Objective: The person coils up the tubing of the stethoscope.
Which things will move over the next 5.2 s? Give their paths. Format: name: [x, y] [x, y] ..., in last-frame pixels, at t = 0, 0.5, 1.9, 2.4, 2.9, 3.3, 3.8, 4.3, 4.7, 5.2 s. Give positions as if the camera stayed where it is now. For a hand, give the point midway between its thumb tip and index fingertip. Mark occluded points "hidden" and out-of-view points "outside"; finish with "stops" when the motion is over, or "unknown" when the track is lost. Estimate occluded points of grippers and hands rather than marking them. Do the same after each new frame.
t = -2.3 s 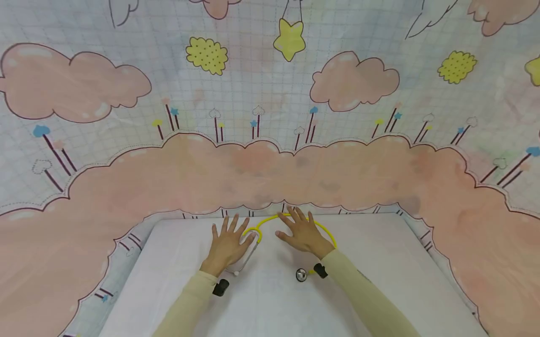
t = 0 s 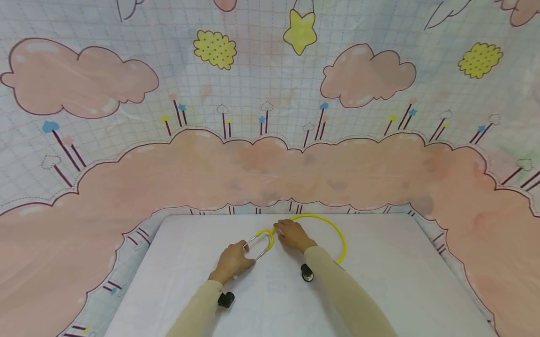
yellow stethoscope: [295, 218] [302, 229] [296, 222] [298, 218] [292, 207] [292, 209] [288, 222] [282, 232] [280, 236] [286, 238]
left hand: [246, 257] [249, 256] [253, 248] [249, 244] [246, 232] [250, 229] [256, 227] [261, 226] [262, 228] [266, 236]
right hand: [271, 230] [277, 233] [286, 222] [296, 221] [303, 218] [297, 226] [287, 239] [280, 249] [280, 251] [280, 247]

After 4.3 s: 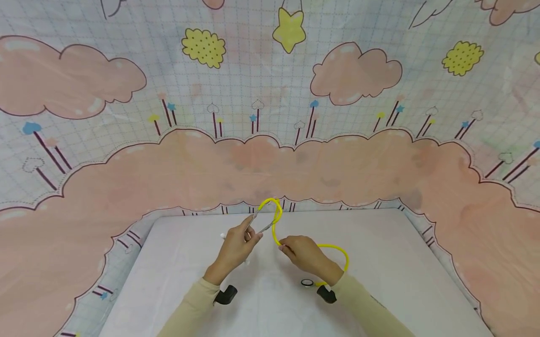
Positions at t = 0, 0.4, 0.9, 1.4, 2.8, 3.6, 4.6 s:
yellow stethoscope: [275, 230] [273, 234] [279, 237] [283, 252] [283, 243] [270, 224] [259, 216]
left hand: [254, 225] [254, 227] [259, 235] [266, 249] [265, 251] [255, 235] [240, 216]
right hand: [274, 248] [273, 249] [273, 245] [274, 245] [279, 237] [278, 241] [284, 244]

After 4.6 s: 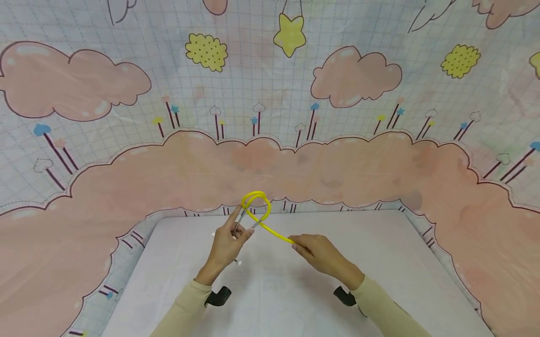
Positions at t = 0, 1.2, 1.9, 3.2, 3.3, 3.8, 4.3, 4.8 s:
yellow stethoscope: [260, 216] [273, 230] [286, 245] [286, 240] [284, 238] [278, 233] [277, 234] [268, 224]
left hand: [242, 216] [256, 231] [268, 247] [270, 244] [268, 240] [263, 235] [264, 238] [255, 229]
right hand: [285, 244] [288, 236] [287, 232] [280, 227] [281, 231] [277, 235] [278, 242] [280, 249]

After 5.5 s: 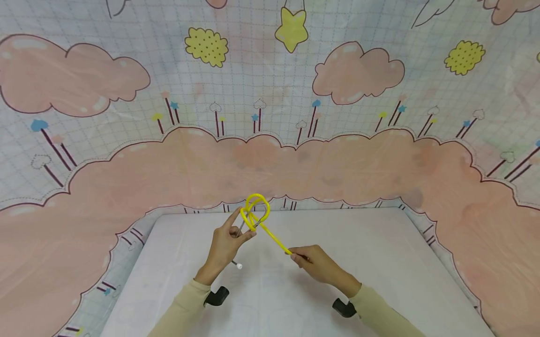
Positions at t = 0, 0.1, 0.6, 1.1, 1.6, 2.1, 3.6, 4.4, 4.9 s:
yellow stethoscope: [256, 217] [257, 217] [261, 221] [266, 226] [273, 232] [279, 238] [280, 254] [269, 237] [267, 237]
left hand: [243, 219] [244, 220] [247, 224] [253, 229] [259, 235] [267, 243] [268, 257] [257, 241] [254, 239]
right hand: [282, 255] [281, 258] [285, 260] [285, 258] [286, 250] [281, 242] [275, 239] [272, 248] [272, 252]

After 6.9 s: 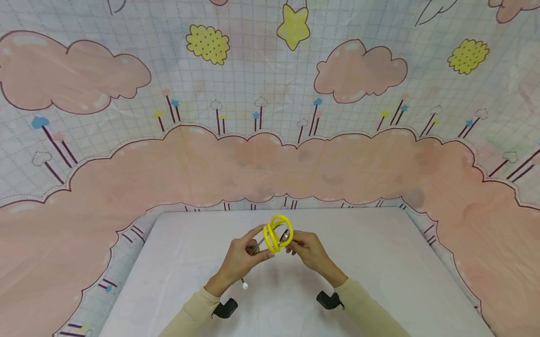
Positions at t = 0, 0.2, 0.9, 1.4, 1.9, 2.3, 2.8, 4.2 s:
yellow stethoscope: [276, 235] [276, 235] [278, 241] [281, 246] [282, 244] [281, 246] [281, 247] [280, 231]
left hand: [265, 240] [265, 241] [267, 245] [271, 249] [272, 247] [270, 249] [265, 253] [260, 235]
right hand: [278, 243] [276, 244] [281, 245] [282, 236] [283, 237] [284, 234] [287, 235] [289, 224]

